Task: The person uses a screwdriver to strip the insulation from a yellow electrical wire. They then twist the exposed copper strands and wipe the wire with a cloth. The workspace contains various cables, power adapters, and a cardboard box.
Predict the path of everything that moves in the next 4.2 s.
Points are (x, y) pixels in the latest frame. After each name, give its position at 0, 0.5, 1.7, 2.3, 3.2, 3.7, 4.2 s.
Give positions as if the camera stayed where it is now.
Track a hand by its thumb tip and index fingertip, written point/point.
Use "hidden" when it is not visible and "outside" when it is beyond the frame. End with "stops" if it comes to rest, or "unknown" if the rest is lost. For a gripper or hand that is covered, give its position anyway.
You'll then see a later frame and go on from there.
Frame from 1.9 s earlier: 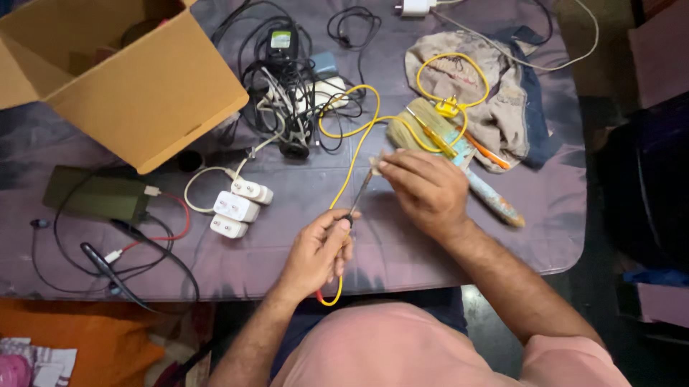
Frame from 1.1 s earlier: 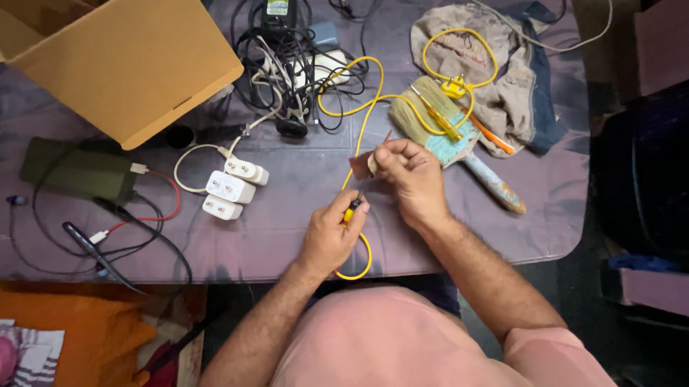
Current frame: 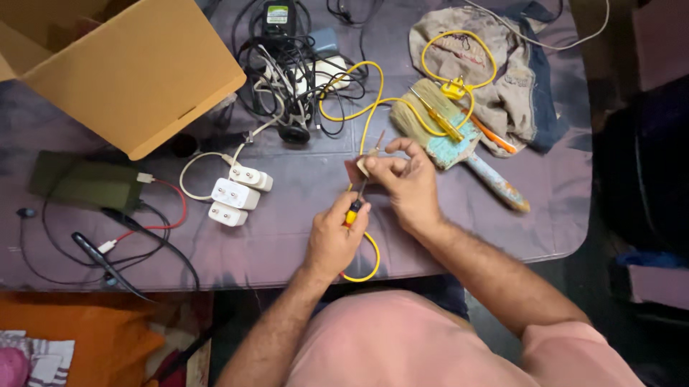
yellow corded soldering iron: (354, 209) (352, 207) (351, 205) (347, 204) (343, 194) (339, 193) (338, 196)
small piece of sandpaper: (356, 169) (355, 164) (363, 144) (347, 167) (346, 151) (335, 173) (335, 173)
left hand: (368, 207)/(360, 198) (363, 204)/(366, 204) (371, 212)/(356, 198) (368, 204)/(355, 196) (350, 198)/(348, 192) (350, 197)/(339, 193) (348, 197)/(340, 199)
right hand: (370, 159)/(386, 143) (369, 155)/(384, 136) (379, 133)/(393, 116) (358, 159)/(369, 137) (359, 141)/(368, 123) (349, 166)/(356, 138) (346, 166)/(354, 141)

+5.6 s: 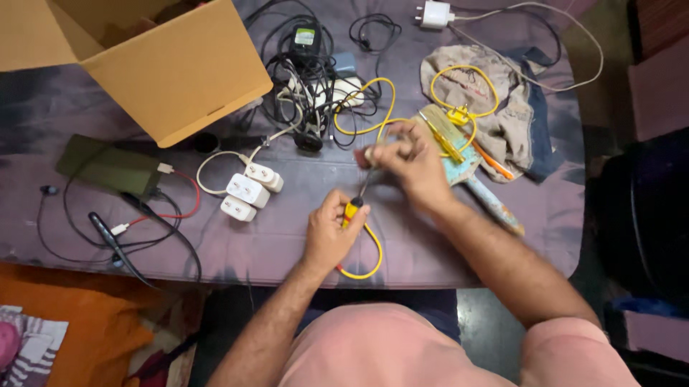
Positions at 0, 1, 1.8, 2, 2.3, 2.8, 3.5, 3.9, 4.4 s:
left hand: (367, 210)/(354, 211) (361, 205)/(364, 208) (368, 210)/(355, 208) (368, 209)/(355, 208) (363, 206)/(365, 207) (366, 204)/(356, 204) (356, 199)/(358, 204) (364, 208)/(351, 208) (353, 204)/(364, 204)
right hand: (381, 153)/(391, 133) (378, 145)/(383, 131) (380, 141)/(390, 121) (378, 144)/(390, 120) (380, 147)/(386, 129) (366, 151)/(362, 155) (370, 150)/(359, 162) (374, 145)/(363, 154) (388, 141)/(374, 147)

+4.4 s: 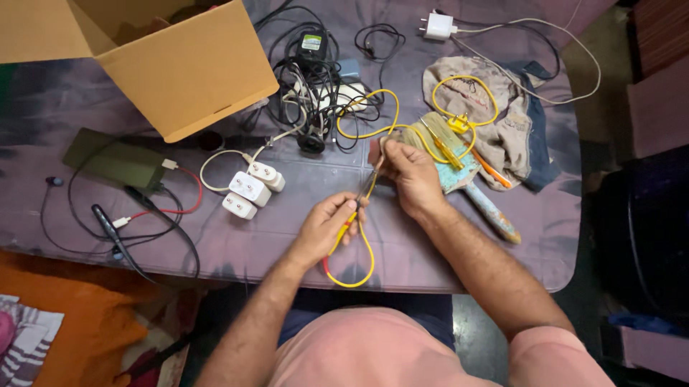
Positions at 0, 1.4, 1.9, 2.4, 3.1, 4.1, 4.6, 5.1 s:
yellow corded soldering iron: (354, 211) (347, 200) (348, 197) (350, 199) (350, 200) (346, 199) stops
small piece of sandpaper: (378, 152) (372, 154) (372, 153) (379, 146) (382, 146) (388, 137) (398, 136) (359, 184)
left hand: (355, 205)/(365, 205) (357, 210)/(352, 193) (355, 207)/(357, 195) (354, 204)/(360, 196) (357, 206)/(355, 195) (351, 203)/(356, 198) (351, 205)/(355, 200) (358, 195)/(358, 188)
right hand: (391, 144)/(377, 150) (380, 154)/(374, 165) (378, 151)/(368, 160) (385, 151)/(380, 157) (404, 140)/(385, 134) (385, 155)/(386, 146) (401, 144)/(409, 120) (368, 181)/(364, 174)

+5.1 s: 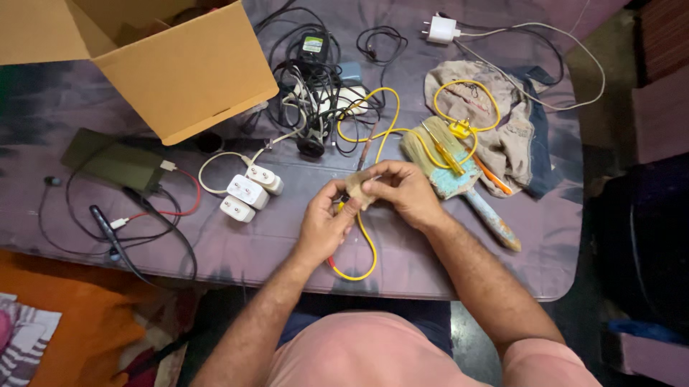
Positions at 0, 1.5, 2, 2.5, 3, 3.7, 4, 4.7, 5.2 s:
small piece of sandpaper: (360, 189) (420, 150) (423, 200) (412, 196) (408, 199) (408, 191) stops
left hand: (358, 200)/(358, 193) (360, 194)/(360, 181) (387, 204)/(385, 190) (387, 203)/(387, 195) (386, 201)/(386, 194) (386, 203)/(386, 198) (385, 197)/(384, 191) stops
right hand: (368, 186)/(364, 179) (419, 145)/(421, 145) (428, 191)/(426, 186) (405, 193)/(410, 191) (404, 189)/(407, 191) (404, 189)/(412, 193) (405, 190)/(409, 192) (403, 183)/(407, 186) (400, 188)/(405, 192)

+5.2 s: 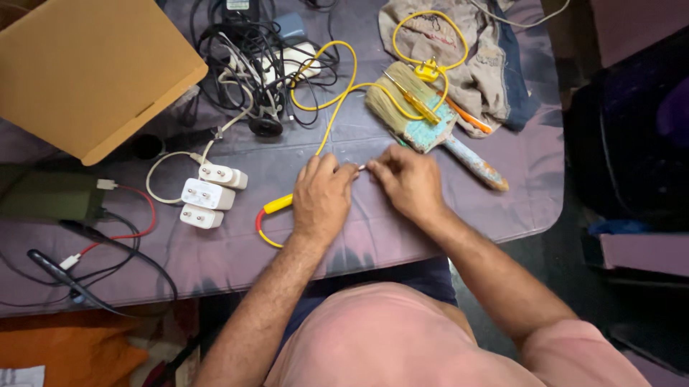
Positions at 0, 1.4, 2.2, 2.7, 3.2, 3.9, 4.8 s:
yellow corded soldering iron: (315, 188) (356, 199) (344, 219) (341, 219) (341, 223) (341, 215) (339, 216)
small piece of sandpaper: (378, 168) (412, 152) (388, 181) (391, 164) (377, 187) (390, 158) (372, 182)
left hand: (356, 177)/(353, 172) (383, 187)/(378, 164) (367, 205)/(364, 189) (364, 208)/(360, 192) (363, 203)/(358, 187) (364, 199)/(361, 187) (362, 197)/(359, 184)
right hand: (371, 162)/(377, 165) (418, 165)/(424, 157) (391, 178)/(386, 162) (398, 172)/(385, 158) (388, 182)/(377, 164) (392, 163)/(384, 146) (391, 176)/(377, 157)

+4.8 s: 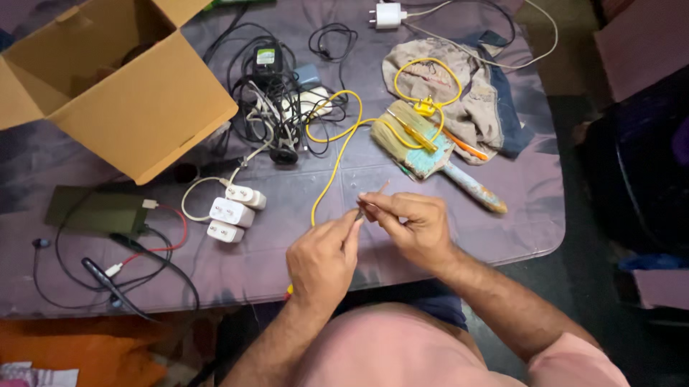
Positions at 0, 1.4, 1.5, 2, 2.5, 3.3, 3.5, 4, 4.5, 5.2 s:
yellow corded soldering iron: (338, 239) (335, 235) (336, 234) (342, 244) (339, 254) (340, 251) (342, 252) (337, 253) (334, 247) (339, 234)
small piece of sandpaper: (368, 210) (378, 197) (384, 189) (378, 194) (369, 205) (375, 195) (379, 185) (366, 203) (366, 183) (370, 184)
left hand: (359, 222)/(356, 211) (359, 222)/(356, 210) (360, 223)/(357, 211) (359, 221)/(371, 228) (353, 216)/(366, 234) (352, 213)/(364, 230) (354, 216)/(364, 231) (350, 213)/(359, 228) (346, 213)/(354, 229) (360, 218)/(362, 221)
right hand: (385, 204)/(372, 188) (392, 190)/(379, 178) (392, 194)/(378, 181) (388, 189)/(377, 177) (384, 199)/(370, 185) (387, 188)/(375, 177) (384, 182)/(374, 170) (384, 189)/(368, 183) (378, 184)/(363, 178) (379, 189)/(363, 174)

